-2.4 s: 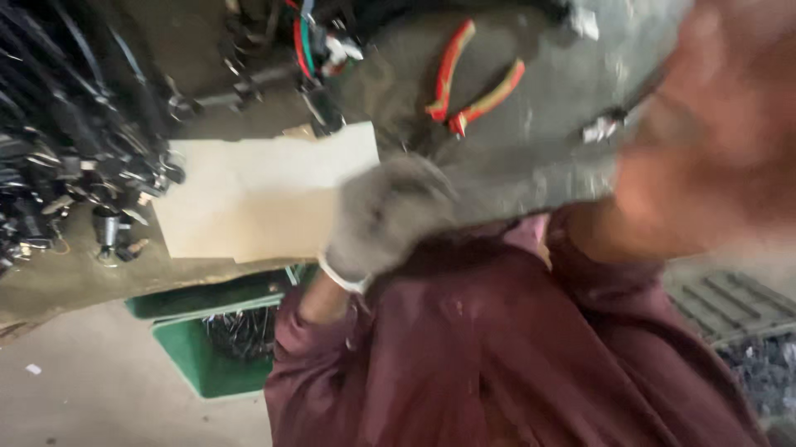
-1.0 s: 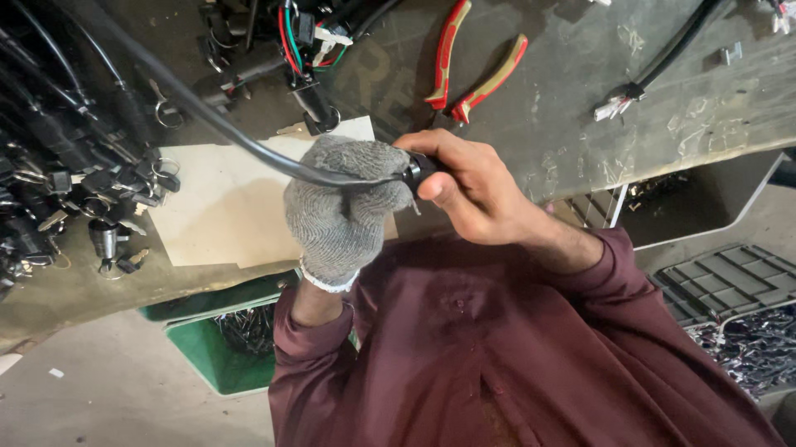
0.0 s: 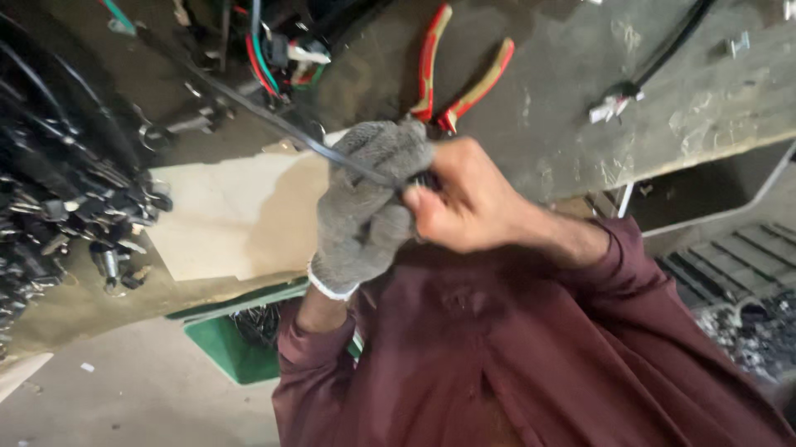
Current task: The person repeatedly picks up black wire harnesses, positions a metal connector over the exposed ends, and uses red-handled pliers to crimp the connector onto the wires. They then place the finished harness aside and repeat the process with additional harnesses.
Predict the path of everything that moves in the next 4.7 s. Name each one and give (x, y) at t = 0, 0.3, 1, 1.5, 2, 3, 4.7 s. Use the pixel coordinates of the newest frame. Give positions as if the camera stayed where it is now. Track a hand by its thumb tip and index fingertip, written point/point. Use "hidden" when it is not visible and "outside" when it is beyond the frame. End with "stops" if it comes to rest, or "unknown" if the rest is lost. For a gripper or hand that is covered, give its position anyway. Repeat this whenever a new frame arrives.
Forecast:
red and yellow pliers: (445, 104) (445, 104) (445, 104) (449, 159) (446, 170) (449, 202) (446, 119)
black wire harness with key switch: (311, 143) (350, 270) (300, 131) (453, 154) (446, 148) (463, 139) hidden
left hand: (413, 206)/(417, 146) (421, 292)/(427, 248) (353, 202)/(367, 174) (424, 248)/(411, 189) (423, 247)/(379, 152) (415, 223)/(376, 174) (153, 285)/(195, 212)
right hand: (414, 193)/(407, 186) (428, 264)/(430, 251) (455, 170)/(426, 93) (440, 162)/(436, 141) (408, 175)/(432, 139) (411, 179)/(440, 164) unknown

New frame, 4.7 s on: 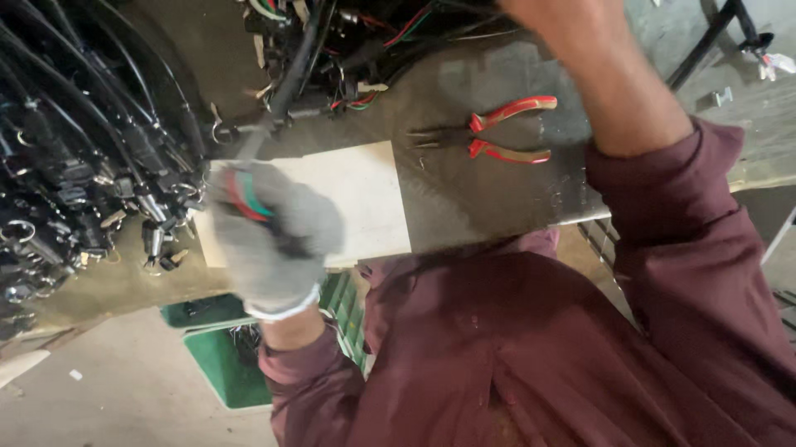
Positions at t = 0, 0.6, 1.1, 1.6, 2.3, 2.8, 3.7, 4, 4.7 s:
black wire harness with key switch: (267, 124) (208, 161) (202, 188) (441, 191) (349, 163) (587, 263) (339, 202) (305, 184) (314, 189)
left hand: (230, 233)/(268, 183) (210, 288)/(175, 252) (352, 281)/(321, 261) (440, 235)/(419, 196) (381, 189)/(349, 149) (567, 297)/(575, 270) (410, 178)/(393, 160) (402, 178)/(411, 170) (435, 201)/(413, 160)

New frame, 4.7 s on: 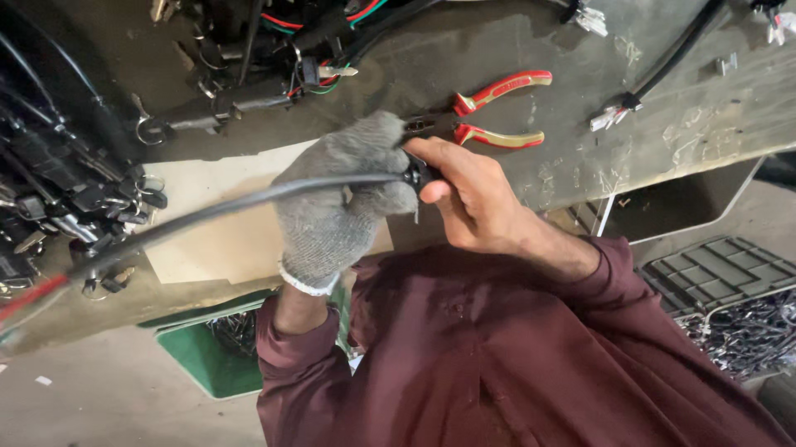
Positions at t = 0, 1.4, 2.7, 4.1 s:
red and yellow pliers: (475, 118) (475, 118) (440, 179) (436, 176)
black wire harness with key switch: (274, 192) (280, 244) (443, 135) (433, 119)
left hand: (418, 197)/(390, 151) (418, 245)/(408, 227) (382, 197)/(371, 146) (409, 208)/(337, 160)
right hand: (418, 187)/(413, 144) (404, 252)/(396, 261) (396, 188)/(431, 148) (421, 186)/(432, 151)

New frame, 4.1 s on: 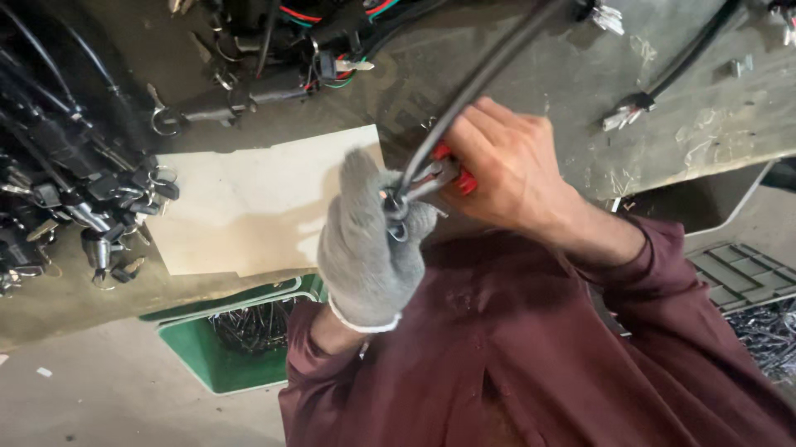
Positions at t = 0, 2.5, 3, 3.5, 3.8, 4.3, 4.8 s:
red and yellow pliers: (450, 171) (488, 108) stops
black wire harness with key switch: hidden (438, 153) (302, 58) (277, 222) (478, 113) (345, 182) (563, 270)
left hand: (423, 203)/(356, 153) (418, 201)/(399, 182) (210, 220)/(202, 200) (316, 253)/(295, 232) (453, 264)/(446, 225) (364, 212)/(377, 169) (523, 288)/(535, 262)
right hand: (433, 181)/(447, 147) (461, 45)/(431, 25) unknown

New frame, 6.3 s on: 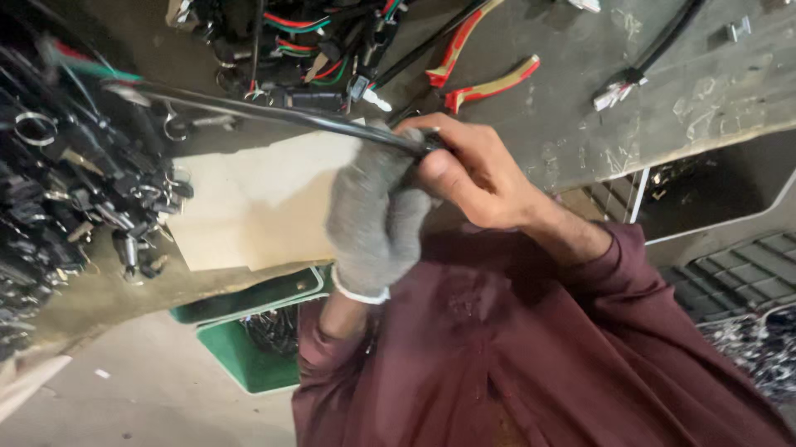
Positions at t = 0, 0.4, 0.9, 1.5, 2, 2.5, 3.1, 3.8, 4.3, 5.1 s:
red and yellow pliers: (453, 84) (453, 84) (453, 84) (477, 94) (443, 177) (447, 169) (466, 188) (467, 200) (435, 154) (474, 110)
black wire harness with key switch: (298, 119) (321, 145) (302, 177) (275, 110) (433, 129) (404, 128) (435, 133) (472, 177) (356, 174) hidden
left hand: (419, 189)/(403, 153) (437, 193)/(434, 144) (429, 202)/(431, 193) (365, 192)/(371, 168) (397, 206)/(401, 155) (433, 215)/(370, 160) (429, 208)/(372, 184) (446, 254)/(423, 177) (384, 194)/(351, 177) (446, 236)/(456, 199)
right hand: (431, 163)/(405, 144) (431, 178)/(414, 179) (428, 218)/(398, 193) (471, 125)/(494, 63) (439, 179)/(440, 140) (446, 177)/(444, 145) (459, 183)/(474, 165) (434, 194)/(445, 169) (442, 159)/(446, 131) (502, 134)/(494, 117)

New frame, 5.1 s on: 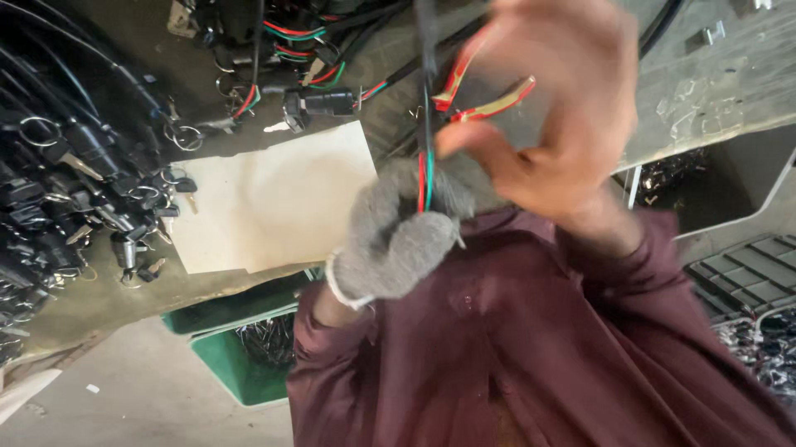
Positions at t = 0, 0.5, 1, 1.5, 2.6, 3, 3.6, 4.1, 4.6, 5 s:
red and yellow pliers: (458, 104) (458, 104) (458, 104) (458, 104) (458, 104) (458, 104) (458, 104) (458, 104) (464, 157) (446, 166)
black wire harness with key switch: (428, 118) (390, 347) (379, 228) hidden (294, 177) (316, 148) (366, 152) (319, 109) (447, 131) (443, 125)
left hand: (441, 229)/(451, 195) (368, 169)/(372, 150) (458, 245)/(453, 217) (463, 233)/(470, 213) (431, 190)/(400, 156) (433, 186)/(434, 148) (421, 202)/(426, 192) (366, 181)/(369, 160) (402, 229)/(403, 169) (412, 152)/(406, 118)
right hand: (492, 125)/(484, 111) (390, 338)/(380, 307) (479, 252)/(457, 186) (756, 113)/(772, 58) (439, 192)/(426, 148) (429, 185)/(442, 195) (425, 205)/(398, 178) (451, 162)/(457, 86) (440, 164)/(435, 128) (419, 166)/(441, 133)

